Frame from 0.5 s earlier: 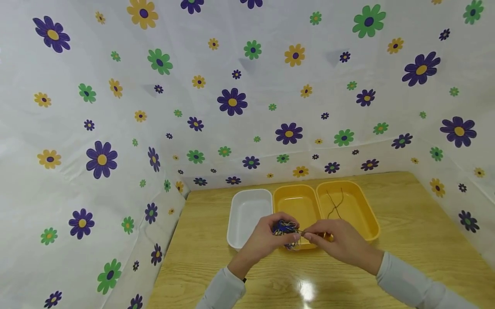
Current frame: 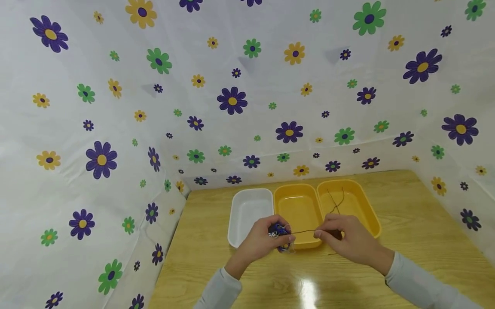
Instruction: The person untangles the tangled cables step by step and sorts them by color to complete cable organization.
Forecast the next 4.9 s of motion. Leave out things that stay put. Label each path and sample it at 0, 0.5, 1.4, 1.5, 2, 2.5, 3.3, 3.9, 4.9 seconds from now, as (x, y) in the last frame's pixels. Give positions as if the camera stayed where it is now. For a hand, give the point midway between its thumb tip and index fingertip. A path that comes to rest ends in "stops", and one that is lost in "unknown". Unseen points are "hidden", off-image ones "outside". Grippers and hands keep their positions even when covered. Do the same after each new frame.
tangled bundle of colored cables: (280, 233) (283, 231) (294, 229) (295, 230) (299, 234) (296, 241) (303, 237) (301, 241) (315, 237)
thin dark cable: (305, 231) (306, 232) (305, 231) (306, 231) (308, 233) (311, 234) (288, 225) (294, 229) (293, 223)
left hand: (282, 229) (282, 219) (292, 223) (293, 221) (287, 221) (285, 218) (276, 218) (282, 226) (273, 219)
right hand: (303, 231) (304, 235) (294, 231) (295, 230) (298, 230) (290, 228) (297, 229) (295, 232) (304, 226)

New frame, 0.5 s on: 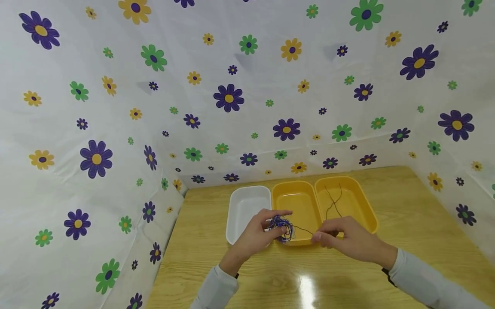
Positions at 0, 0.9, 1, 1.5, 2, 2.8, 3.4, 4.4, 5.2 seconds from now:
tangled bundle of colored cables: (281, 228) (291, 226) (292, 227) (296, 231) (294, 238) (300, 235) (299, 239) (313, 235) (311, 226)
thin dark cable: (303, 229) (303, 228) (303, 228) (306, 230) (308, 232) (285, 223) (292, 227) (290, 221) (319, 261)
left hand: (280, 217) (290, 221) (291, 219) (285, 219) (283, 216) (273, 216) (280, 224) (270, 216) (293, 222)
right hand: (302, 232) (292, 228) (292, 228) (295, 227) (288, 226) (295, 226) (292, 229) (301, 224) (303, 217)

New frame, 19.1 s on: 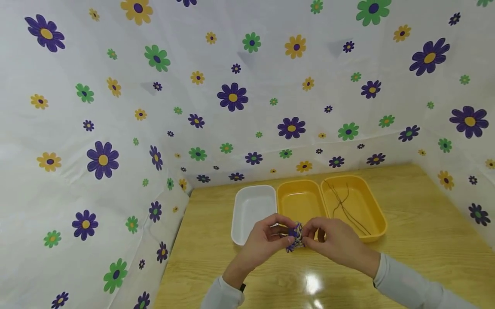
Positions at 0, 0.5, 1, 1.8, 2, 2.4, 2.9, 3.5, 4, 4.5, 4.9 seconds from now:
tangled bundle of colored cables: (295, 237) (290, 242) (289, 238) (286, 229) (283, 229) (294, 238) (293, 241) (283, 239) (277, 237) (282, 239) (285, 243)
thin dark cable: hidden hidden (304, 238) (305, 240) (308, 249) (324, 268) (318, 252) (312, 232) (313, 228) (304, 239) (309, 238)
left hand: (284, 228) (291, 238) (287, 233) (273, 220) (271, 219) (284, 226) (297, 237) (287, 235) (281, 230) (287, 236) (289, 240)
right hand: (292, 234) (294, 238) (298, 239) (301, 241) (299, 243) (294, 246) (297, 243) (321, 230) (323, 232) (299, 242) (314, 240)

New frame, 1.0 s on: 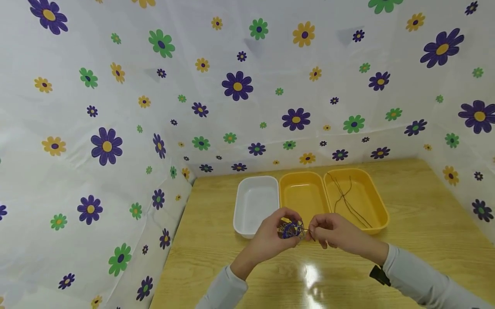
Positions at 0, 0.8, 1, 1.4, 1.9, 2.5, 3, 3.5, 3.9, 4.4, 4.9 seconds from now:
tangled bundle of colored cables: (291, 229) (288, 220) (286, 221) (296, 229) (295, 232) (285, 230) (279, 228) (284, 230) (287, 234) (298, 231) (304, 246)
thin dark cable: (306, 230) (308, 232) (310, 240) (326, 259) (320, 243) (315, 224) (316, 220) (306, 231) (312, 230) (315, 229) (324, 272)
left hand: (289, 224) (276, 212) (274, 210) (287, 217) (299, 228) (289, 226) (284, 222) (289, 228) (291, 231) (297, 227) (302, 241)
right hand: (300, 230) (304, 233) (301, 234) (296, 237) (300, 234) (324, 222) (326, 224) (301, 234) (316, 232) (313, 231) (305, 222)

